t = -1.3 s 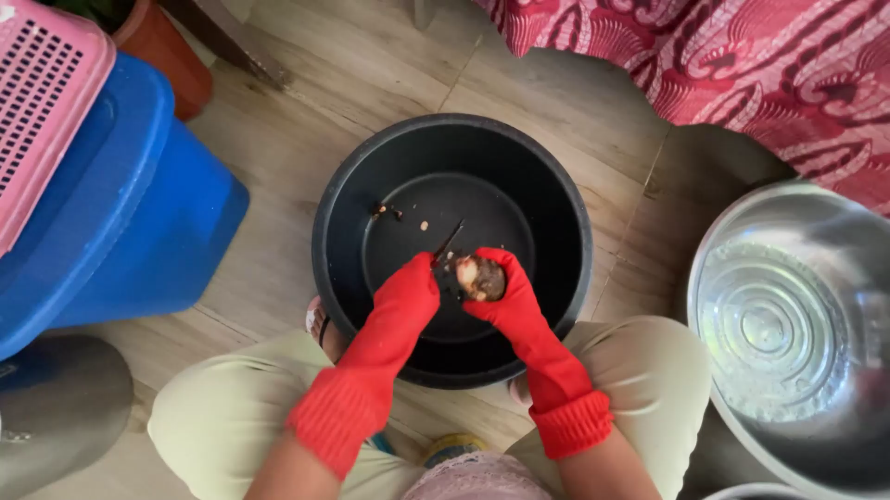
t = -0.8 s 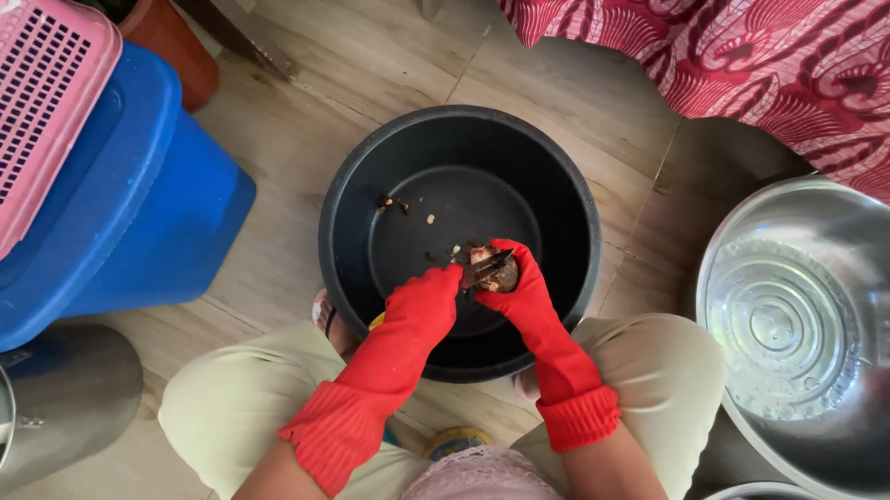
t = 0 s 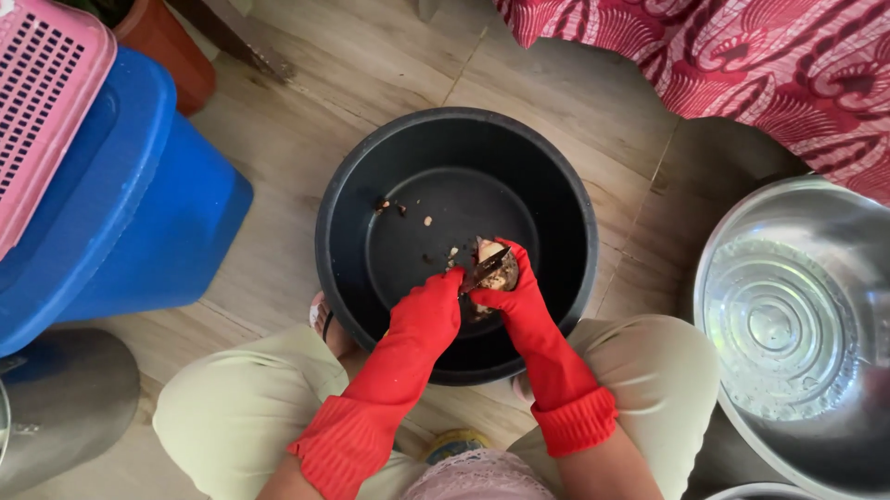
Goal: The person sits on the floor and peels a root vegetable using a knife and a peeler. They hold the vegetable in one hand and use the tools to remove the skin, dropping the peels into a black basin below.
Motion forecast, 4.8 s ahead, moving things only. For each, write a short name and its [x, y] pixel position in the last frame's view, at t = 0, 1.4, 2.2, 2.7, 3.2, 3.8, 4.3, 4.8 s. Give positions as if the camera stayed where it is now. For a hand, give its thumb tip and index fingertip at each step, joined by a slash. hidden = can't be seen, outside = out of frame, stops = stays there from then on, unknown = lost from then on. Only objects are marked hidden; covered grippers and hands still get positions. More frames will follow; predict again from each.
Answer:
taro root: [495, 271] [487, 298] [493, 291] [496, 287] stops
yellow-handled metal peeler: [480, 269] [475, 260] [478, 251] [479, 243] [482, 311] [492, 294] [473, 243] [465, 254]
left hand: [461, 297]/[465, 274] [455, 289]/[455, 263] [462, 256]/[457, 271] [462, 237]/[457, 295] [476, 290]/[469, 345] [486, 285]/[474, 343] [456, 242]/[452, 292] [470, 271]/[451, 262]
right hand: [468, 298]/[499, 242] [500, 252]/[465, 256] [508, 249]/[475, 266] [506, 243]/[474, 275] [505, 239]/[485, 232] [507, 244]/[479, 258] [490, 247]/[469, 280] [504, 241]/[471, 271]

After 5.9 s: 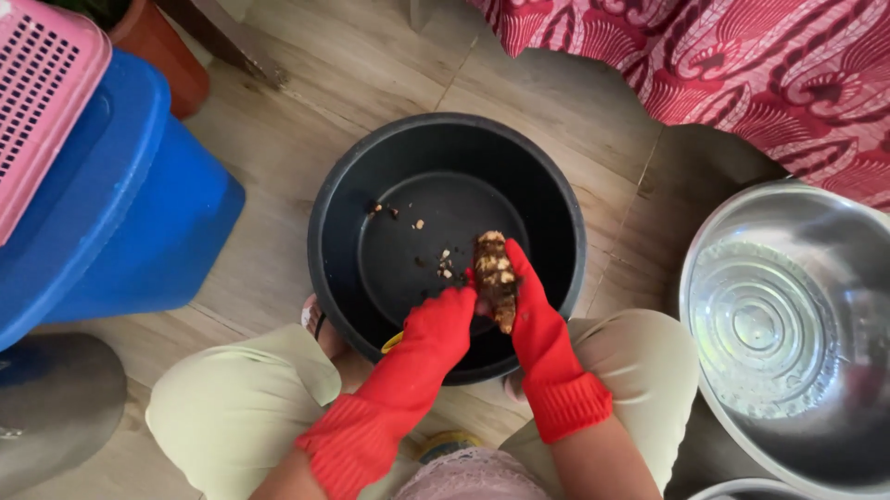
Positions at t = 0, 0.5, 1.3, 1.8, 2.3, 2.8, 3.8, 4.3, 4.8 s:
taro root: [494, 278] [490, 291] [494, 288] [496, 283] [496, 280] [486, 292] stops
yellow-handled metal peeler: [487, 293] [484, 263] [485, 277] [480, 280] [469, 259] [457, 237] [469, 249] [476, 272] [476, 288]
left hand: [460, 319]/[464, 312] [461, 287]/[462, 286] [460, 301]/[459, 292] [456, 303]/[460, 294] [464, 284]/[459, 261] [442, 265]/[450, 249] [457, 275]/[454, 253] [453, 292]/[452, 279] [444, 317]/[446, 306]
right hand: [506, 241]/[482, 256] [495, 272]/[474, 285] [505, 250]/[480, 263] [515, 245]/[482, 257] [501, 244]/[472, 258] [495, 257]/[470, 271] [490, 255]/[474, 265] [492, 251]/[473, 261] [489, 259]/[464, 263]

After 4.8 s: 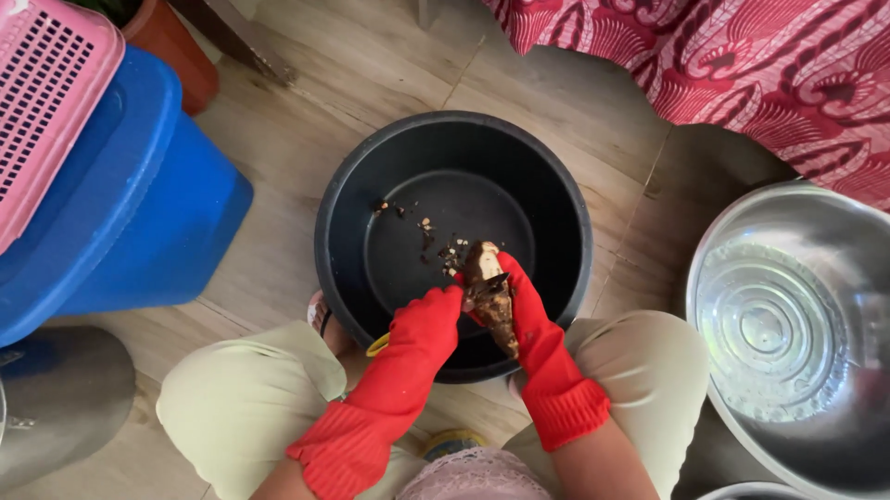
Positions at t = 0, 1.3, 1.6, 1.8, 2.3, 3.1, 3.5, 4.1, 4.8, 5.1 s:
taro root: [491, 297] [486, 303] [499, 305] [488, 310] [489, 300] [501, 294] [509, 289] [500, 294] [498, 301] [485, 311]
yellow-handled metal peeler: [481, 287] [459, 239] [478, 281] [446, 246] [483, 302] [488, 278] [498, 263] [488, 274] [480, 271] [457, 243]
left hand: [449, 317]/[451, 305] [454, 281]/[440, 262] [458, 294]/[451, 289] [434, 267]/[440, 266] [452, 324]/[451, 306] [464, 291]/[461, 284] [479, 258]/[469, 264] [462, 290]/[462, 275] [459, 289]/[465, 270] [440, 263]/[443, 255]
right hand: [495, 258]/[470, 262] [495, 262]/[465, 289] [510, 255]/[475, 275] [498, 264]/[456, 295] [500, 249]/[479, 265] [516, 247]/[491, 259] [522, 247]/[497, 254] [515, 246]/[483, 263] [510, 242]/[471, 268] [498, 254]/[464, 281]

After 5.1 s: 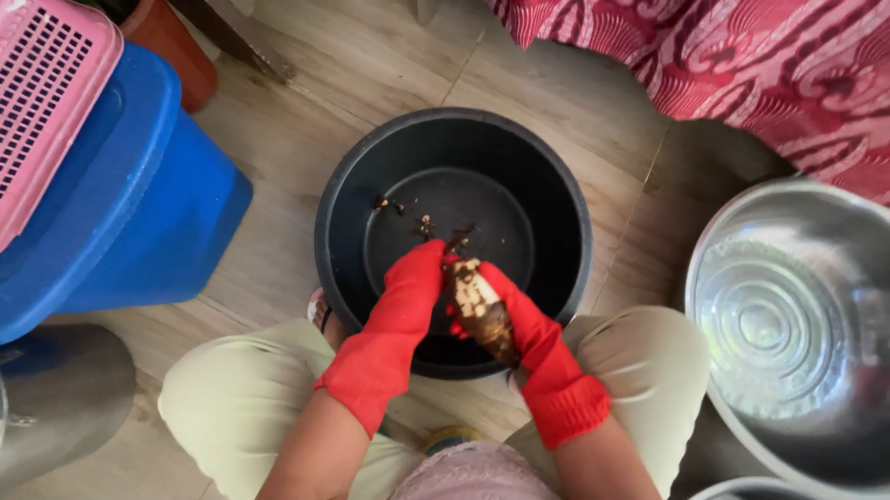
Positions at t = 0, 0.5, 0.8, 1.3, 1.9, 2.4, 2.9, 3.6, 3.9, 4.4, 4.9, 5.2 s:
taro root: [483, 310] [499, 294] [491, 292] [481, 309] [480, 308] [499, 297] [496, 300] [488, 309] [489, 304] [503, 261] [466, 283] [486, 275]
yellow-handled metal peeler: [456, 242] [470, 252] [457, 254] [463, 253] [458, 249] [486, 265] [483, 269] [456, 244] [459, 254] [435, 285] [436, 213] [482, 289]
left hand: [439, 262]/[442, 254] [454, 275]/[459, 264] [450, 263]/[453, 249] [449, 263]/[447, 254] [446, 266]/[456, 261] [457, 282]/[464, 275] [458, 288]/[461, 272] [447, 269]/[451, 260] [463, 284]/[457, 269] [459, 277]/[455, 297] [446, 227]/[438, 226] [459, 302]/[448, 300]
right hand: [496, 253]/[462, 280] [503, 248]/[466, 283] [502, 252]/[482, 256] [501, 258]/[465, 276] [497, 260]/[467, 285] [508, 251]/[479, 267] [508, 250]/[473, 277] [507, 262]/[466, 292] [505, 258]/[463, 292] [559, 241]/[522, 228] [488, 274]/[468, 251] [500, 256]/[469, 262]

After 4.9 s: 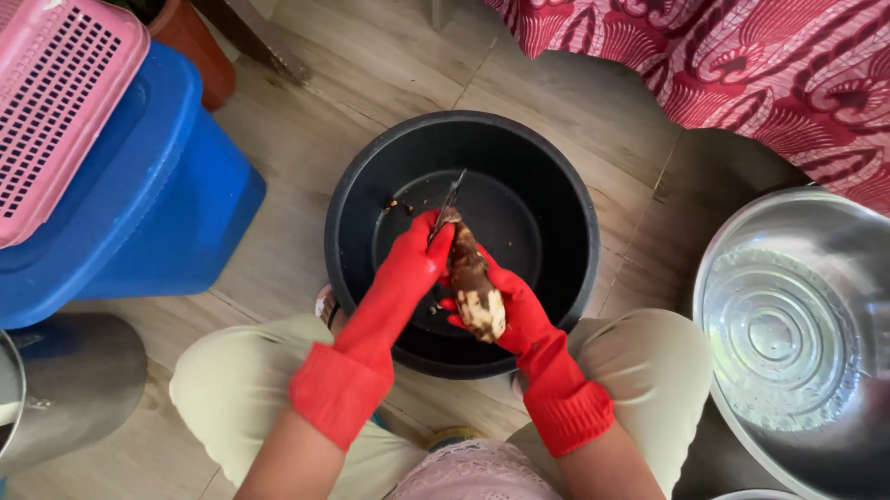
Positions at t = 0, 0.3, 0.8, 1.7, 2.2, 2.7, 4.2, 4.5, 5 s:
taro root: [471, 281] [492, 274] [497, 279] [480, 285] [485, 280] [488, 283] [496, 280] [486, 293] [483, 292]
yellow-handled metal peeler: [444, 211] [488, 288] [497, 293] [473, 246] [475, 256] [473, 263] [489, 283] [471, 244] [467, 243]
left hand: [454, 224]/[446, 223] [465, 300]/[454, 298] [457, 303]/[463, 305] [460, 274]/[444, 266] [454, 283]/[459, 270] [454, 287]/[455, 279] [455, 294]/[456, 288] [451, 266]/[451, 262] [445, 275]/[446, 261]
right hand: [493, 273]/[474, 250] [507, 255]/[475, 261] [520, 241]/[501, 239] [495, 242]/[469, 268] [501, 257]/[471, 277] [502, 266]/[469, 281] [514, 247]/[481, 255] [507, 248]/[482, 258] [498, 262]/[471, 280]

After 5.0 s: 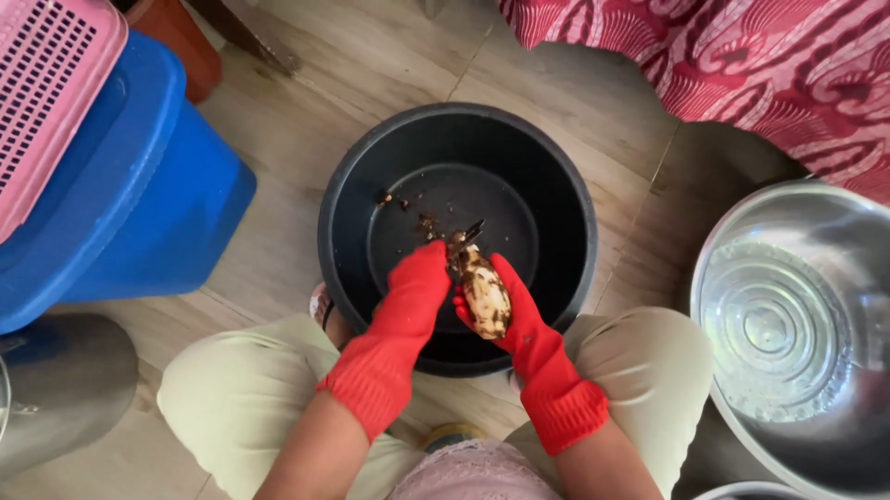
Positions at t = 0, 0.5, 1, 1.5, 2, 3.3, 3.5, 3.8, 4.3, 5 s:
taro root: [481, 287] [490, 279] [491, 285] [495, 286] [497, 271] [510, 284] [520, 275] [506, 286] [490, 293] [542, 308]
yellow-handled metal peeler: [464, 237] [483, 266] [478, 255] [479, 239] [493, 286] [482, 246] [490, 261] [466, 252] [424, 267] [484, 250]
left hand: [442, 270]/[444, 255] [458, 283]/[453, 274] [462, 268]/[460, 256] [460, 253]/[458, 256] [472, 285]/[461, 288] [473, 240]/[460, 251] [477, 275]/[474, 261] [465, 247]/[459, 247] [442, 279]/[430, 272] [233, 261]/[225, 237]
right hand: [496, 256]/[469, 276] [496, 242]/[477, 268] [506, 251]/[476, 263] [510, 253]/[475, 275] [512, 251]/[477, 260] [524, 259]/[486, 269] [528, 258]/[493, 266] [520, 258]/[489, 271] [503, 270]/[486, 283] [552, 282]/[537, 287]

